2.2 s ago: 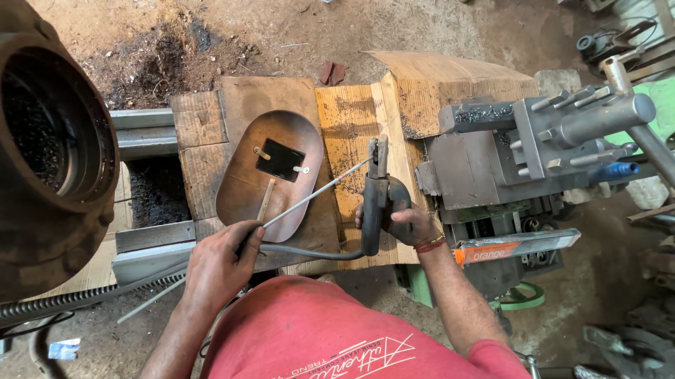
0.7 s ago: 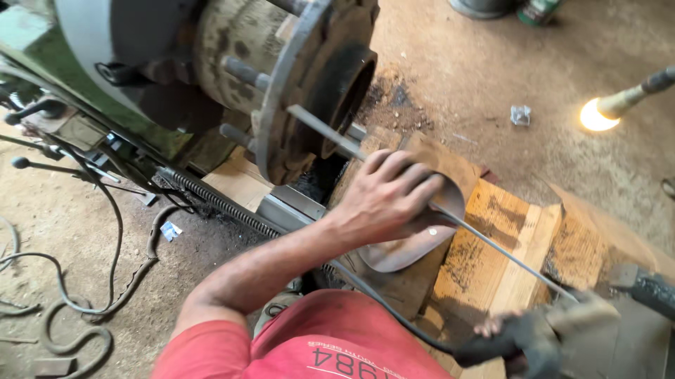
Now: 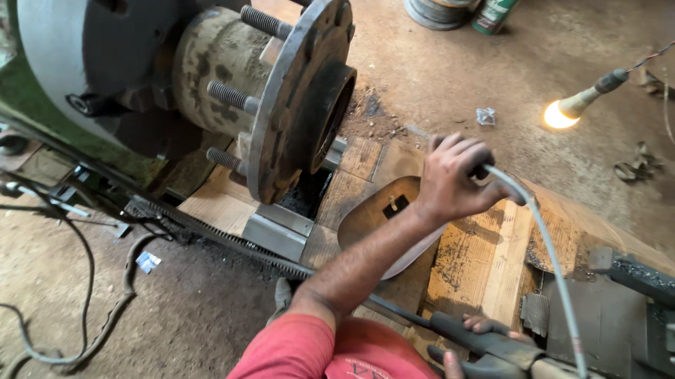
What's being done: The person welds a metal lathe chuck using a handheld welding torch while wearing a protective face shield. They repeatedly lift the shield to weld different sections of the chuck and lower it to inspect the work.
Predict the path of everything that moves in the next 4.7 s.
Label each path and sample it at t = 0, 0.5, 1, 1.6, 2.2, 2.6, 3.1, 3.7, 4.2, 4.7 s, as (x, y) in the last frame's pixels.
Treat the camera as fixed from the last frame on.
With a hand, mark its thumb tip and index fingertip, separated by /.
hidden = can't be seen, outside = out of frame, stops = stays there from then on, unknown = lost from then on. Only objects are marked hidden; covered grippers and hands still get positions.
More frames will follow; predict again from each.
brown handheld welding shield: (386, 219) (386, 219) (386, 219) (386, 219) (395, 228) (409, 231) (308, 273) (168, 205) (171, 179) (263, 178)
black electrode holder with cable: (506, 356) (520, 357) (529, 342) (559, 348) (576, 357) (582, 354) (544, 290) (477, 268) (472, 269) (472, 265)
grey welding rod with a bend: (527, 200) (513, 199) (484, 157) (538, 151) (514, 160) (523, 163) (457, 162) (412, 166) (408, 168) (423, 178)
left hand: (519, 195)/(483, 172) (500, 187)/(459, 163) (443, 267)/(447, 223) (465, 347)/(482, 323) (399, 226)/(378, 229) (405, 240)/(389, 241) (294, 287)/(275, 291) (204, 258)/(226, 271) (207, 244)/(234, 244) (274, 254)/(274, 275)
right hand: (479, 340)/(512, 308) (442, 352)/(520, 318) (466, 352)/(497, 313) (503, 353)/(529, 322) (586, 319)/(532, 337) (553, 349)/(525, 327) (475, 313)/(563, 261) (424, 303)/(517, 246) (421, 300)/(507, 248) (421, 299)/(509, 245)

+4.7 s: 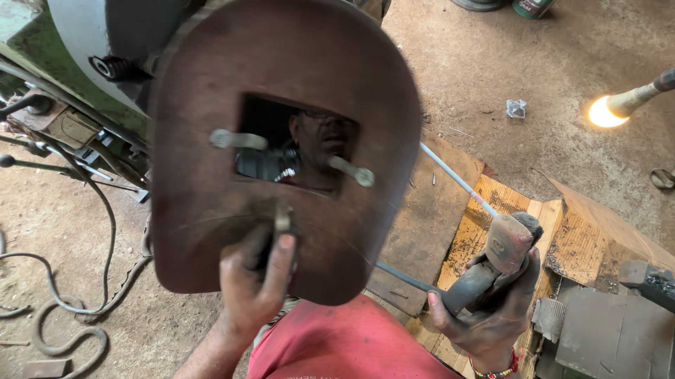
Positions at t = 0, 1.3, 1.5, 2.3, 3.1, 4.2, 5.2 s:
brown handheld welding shield: (283, 158) (345, 181) stops
grey welding rod with a bend: (448, 171) (493, 204) (493, 205) (488, 202) stops
left hand: (288, 236)/(287, 257) (323, 256)/(319, 258) (324, 258)/(320, 260) (321, 257)/(314, 264) (321, 256)/(315, 262) (321, 255)/(318, 259) (322, 255)/(321, 252)
right hand: (433, 295)/(534, 250) (440, 295)/(532, 244) (440, 295)/(537, 245) (434, 290)/(532, 243) (434, 291)/(529, 242) (435, 289)/(531, 243) (435, 290)/(526, 238)

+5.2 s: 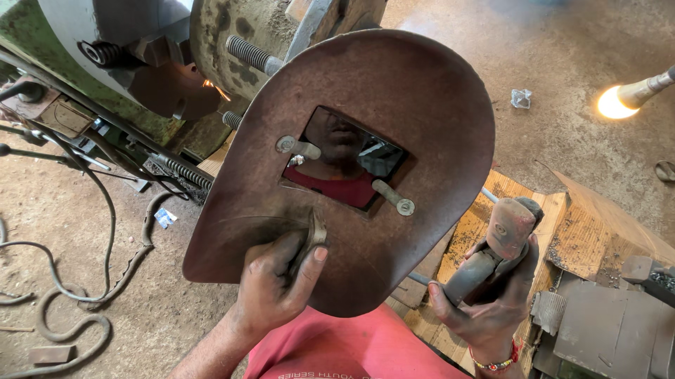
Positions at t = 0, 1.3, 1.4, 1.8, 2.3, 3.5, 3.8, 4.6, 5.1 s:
grey welding rod with a bend: (489, 195) (485, 192) (485, 191) (487, 192) (484, 191) (476, 193) stops
left hand: (321, 249)/(320, 245) (320, 249)/(319, 245) (320, 249)/(319, 244) (321, 249)/(313, 257) (321, 247)/(314, 253) (315, 249)/(306, 261) stops

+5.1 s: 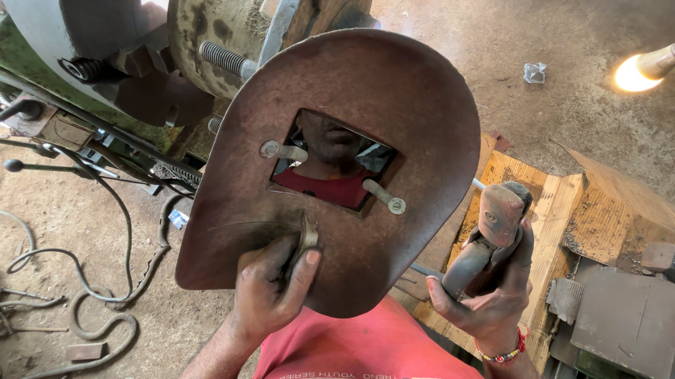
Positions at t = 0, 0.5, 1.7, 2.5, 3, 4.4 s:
black electrode holder with cable: (487, 239) (484, 236) (481, 235) (479, 234) (480, 236) (473, 231)
grey welding rod with a bend: (478, 184) (475, 183) (471, 181) (469, 180) (469, 181) (459, 179)
right hand: (434, 280)/(527, 223) (431, 277)/(523, 219) (430, 275)/(521, 220) (430, 275)/(518, 217) (429, 279)/(518, 219) (425, 278)/(511, 215)

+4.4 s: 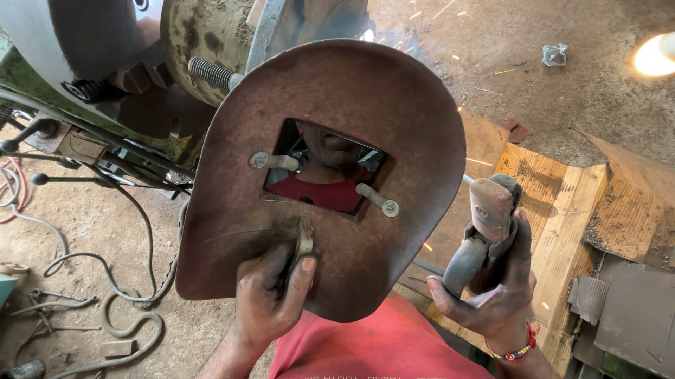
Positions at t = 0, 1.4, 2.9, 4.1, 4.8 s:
brown handheld welding shield: (321, 182) (411, 186) (435, 209) stops
black electrode holder with cable: (483, 234) (596, 326) (558, 295) (552, 288) (546, 285)
grey welding rod with a bend: (467, 179) (583, 159) (524, 151) (515, 148) (488, 151)
large grey lathe chuck: (93, 68) (93, 68) (110, 24) (97, 22) (95, 23)
metal wheel hub with studs: (251, 38) (251, 38) (279, 72) (276, 66) (279, 61)
left hand: (309, 259)/(309, 258) (398, 212)/(393, 203) outside/(58, 18) (89, 58)/outside (99, 54)/(6, 21)
right hand: (434, 282)/(524, 217) (542, 328)/(617, 318) (504, 308)/(585, 292) (495, 300)/(564, 274) (472, 303)/(556, 266)

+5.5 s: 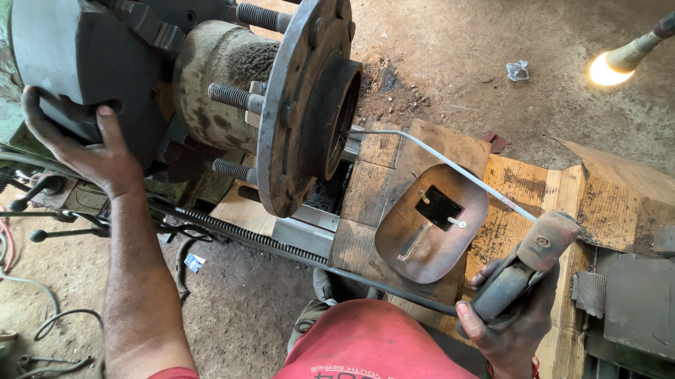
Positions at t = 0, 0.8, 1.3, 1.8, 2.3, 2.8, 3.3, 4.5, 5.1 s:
black electrode holder with cable: (522, 268) (555, 289) (556, 317) (361, 262) (311, 271) (319, 272) (283, 279) (242, 283) (243, 290)
grey welding rod with a bend: (448, 163) (486, 147) (506, 166) (327, 185) (261, 200) (175, 220) (102, 269) (99, 267) (89, 281)
straight grey welding rod: hidden hidden hidden hidden hidden hidden hidden (491, 261) (421, 256)
large grey lathe chuck: (100, 84) (126, 101) stops
left hand: (105, 106)/(16, 88) (409, 293)/(414, 269) (466, 345)/(488, 300) (394, 315)/(389, 302) (338, 289)/(336, 279) (362, 304)/(357, 290) (332, 300)/(322, 288) (307, 298)/(284, 274) (301, 303)/(272, 276)
right hand: (460, 302)/(530, 250) (500, 313)/(563, 270) (504, 346)/(552, 293) (486, 301)/(495, 280) outside (542, 371)/(546, 363) (500, 294)/(499, 274) (440, 261)/(435, 263) (378, 210)/(368, 199)

